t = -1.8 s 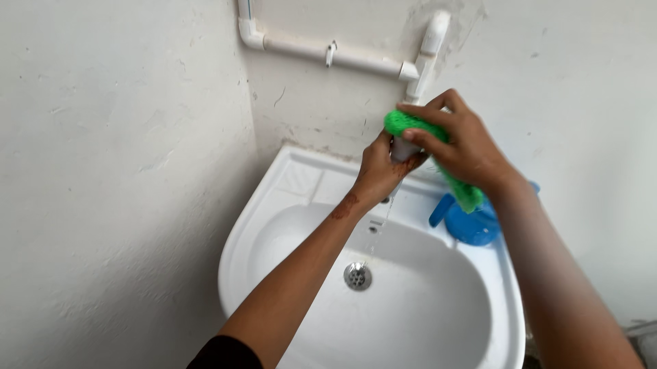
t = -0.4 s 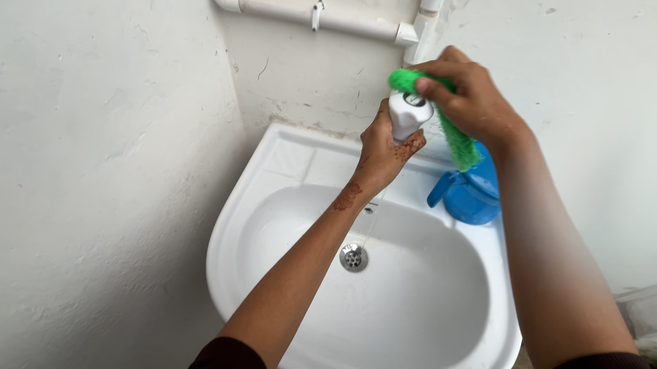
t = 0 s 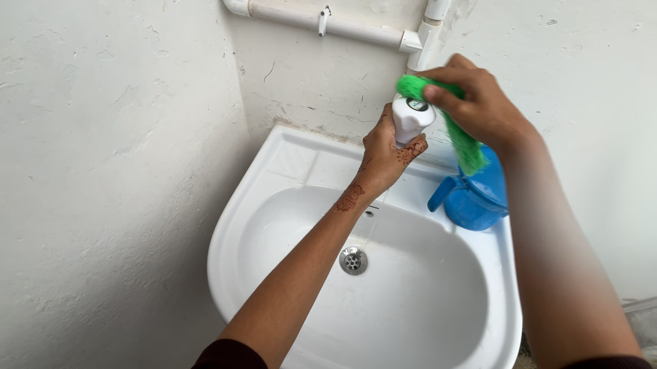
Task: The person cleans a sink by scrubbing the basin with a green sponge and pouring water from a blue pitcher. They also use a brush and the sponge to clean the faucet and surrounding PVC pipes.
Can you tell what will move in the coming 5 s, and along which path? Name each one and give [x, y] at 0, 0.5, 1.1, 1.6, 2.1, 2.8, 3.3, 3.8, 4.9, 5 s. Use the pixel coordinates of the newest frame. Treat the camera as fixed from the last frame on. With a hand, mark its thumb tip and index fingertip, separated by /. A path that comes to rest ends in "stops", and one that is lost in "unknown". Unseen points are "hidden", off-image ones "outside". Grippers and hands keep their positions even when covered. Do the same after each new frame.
green scrubbing sponge: [450, 117] [432, 122] [449, 122] [442, 186] [397, 185] [386, 163] [400, 175] [409, 176] [397, 180] [394, 181]
left hand: [430, 139]/[412, 111] [428, 142]/[407, 112] [416, 147]/[404, 106] [388, 124]/[396, 98] [383, 86]/[414, 98] [376, 129]/[385, 125] [385, 176]/[389, 150] [391, 159]/[387, 145] [377, 162]/[379, 156] [377, 157]/[379, 151]
right hand: [421, 92]/[412, 77] [402, 101]/[391, 90] [425, 104]/[411, 94] [429, 126]/[414, 135] [398, 173]/[418, 155] [375, 177]/[370, 155] [386, 181]/[405, 162] [406, 172]/[412, 159] [386, 171]/[404, 169] [385, 167]/[404, 166]

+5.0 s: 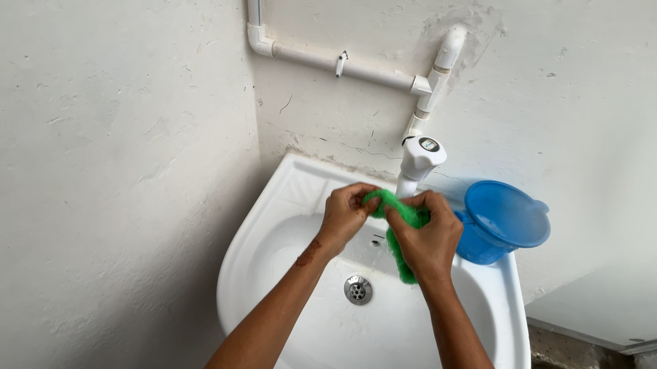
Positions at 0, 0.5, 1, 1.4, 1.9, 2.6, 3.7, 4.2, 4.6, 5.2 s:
green scrubbing sponge: [399, 218] [422, 238] [408, 266] [400, 253] [417, 244] [418, 240] [402, 185] [369, 241] [378, 246] [381, 249]
left hand: [383, 195]/[384, 188] [391, 224]/[389, 215] [382, 220]/[383, 209] [394, 206]/[379, 188] [399, 202]/[387, 191] [397, 197]/[386, 174] [404, 207]/[391, 152] [412, 211]/[388, 151] [415, 206]/[390, 144] [395, 225]/[381, 181]
right hand: [392, 205]/[410, 205] [410, 239]/[426, 230] [407, 248]/[420, 239] [390, 203]/[373, 198] [403, 203]/[392, 197] [434, 200]/[427, 191] [415, 156]/[417, 143] [398, 177]/[382, 165] [414, 186]/[387, 178] [429, 188]/[388, 193]

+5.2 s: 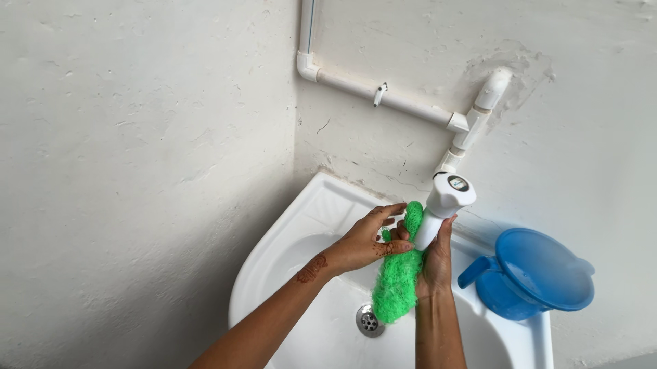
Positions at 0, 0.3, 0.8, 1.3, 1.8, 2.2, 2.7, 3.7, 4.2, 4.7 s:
green scrubbing sponge: [398, 271] [396, 274] [406, 266] [414, 304] [397, 317] [391, 322] [403, 342] [551, 243] [526, 276] [514, 264]
left hand: [414, 248]/[405, 202] [404, 244]/[403, 218] [386, 228]/[380, 206] [393, 266]/[389, 251] [402, 305]/[396, 299] [404, 308]/[398, 303] [418, 344]/[409, 336] [407, 308]/[404, 288] [508, 271]/[484, 245] [503, 265]/[482, 251]
right hand: [455, 215]/[411, 214] [435, 225]/[407, 224] [423, 221]/[407, 223] [442, 268]/[433, 262] [427, 342]/[429, 325] [421, 361]/[428, 330] [390, 365]/[413, 291] [557, 253]/[561, 231] [515, 278]/[512, 260] [520, 276]/[506, 247]

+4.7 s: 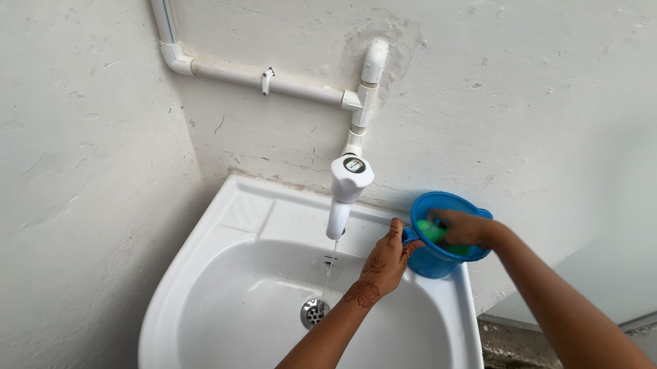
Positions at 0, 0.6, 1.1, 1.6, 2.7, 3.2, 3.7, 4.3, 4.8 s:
green scrubbing sponge: [437, 234] [453, 247] [459, 234] [467, 216] [341, 178] [338, 183] [344, 184] [342, 172] [368, 160]
left hand: [421, 242]/[403, 231] [417, 242]/[403, 230] [416, 245]/[403, 229] [420, 246]/[394, 220] [372, 191]/[362, 171] [369, 193]/[363, 174] [371, 193]/[364, 183] [371, 191]/[362, 179] [376, 193]/[364, 171]
right hand: [443, 244]/[429, 219] [427, 246]/[426, 233] [420, 243]/[422, 239] [451, 209]/[448, 210] [338, 195]/[333, 163] [333, 203]/[330, 171] [331, 206]/[333, 172] [321, 183]/[340, 151] [354, 164]/[362, 151]

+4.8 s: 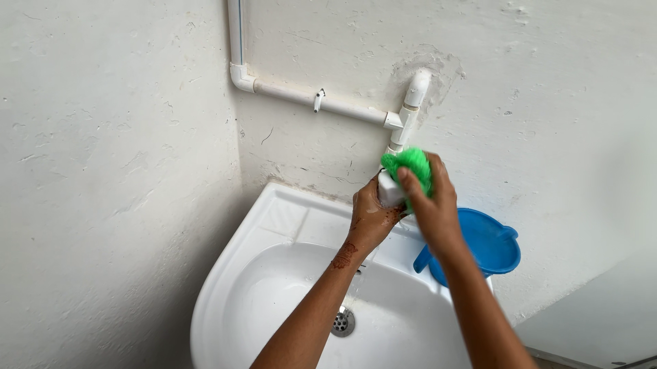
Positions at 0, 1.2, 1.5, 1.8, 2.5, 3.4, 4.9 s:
green scrubbing sponge: [410, 170] [389, 172] [366, 160] [397, 167] [391, 158] [410, 201] [367, 219]
left hand: [413, 201]/[402, 181] [399, 195]/[392, 193] [408, 207]/[394, 182] [406, 200]/[397, 188] [411, 212]/[395, 177] [370, 181]/[383, 174] [331, 173]/[378, 178]
right hand: [399, 172]/[402, 162] [368, 180]/[393, 156] [359, 159]/[367, 148] [378, 176]/[401, 157] [392, 161]/[391, 154] [415, 193]/[413, 184] [362, 237]/[364, 214]

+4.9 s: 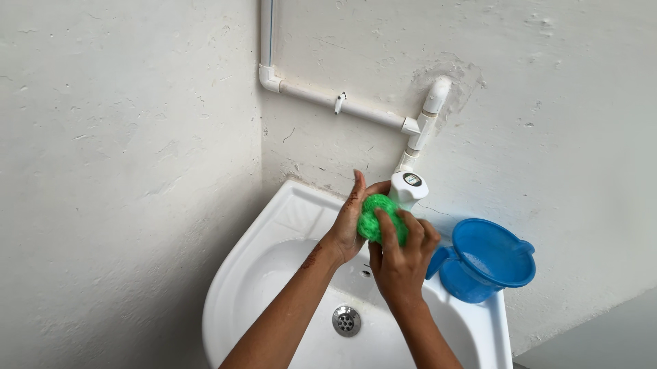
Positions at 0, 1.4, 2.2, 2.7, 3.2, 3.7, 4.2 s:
green scrubbing sponge: [381, 219] [403, 242] [394, 245] [429, 236] [423, 206] [423, 171] [416, 202]
left hand: [350, 172]/[394, 182] [376, 214]/[384, 214] [352, 213]/[359, 211] [382, 215]/[386, 213] [403, 236]/[387, 208] [403, 233]/[392, 189] [395, 237]/[380, 195]
right hand: [375, 237]/[379, 214] [413, 226]/[398, 221] [414, 225]/[397, 220] [431, 232]/[431, 221] [410, 211]/[410, 187] [406, 183]/[415, 162] [406, 203]/[413, 191]

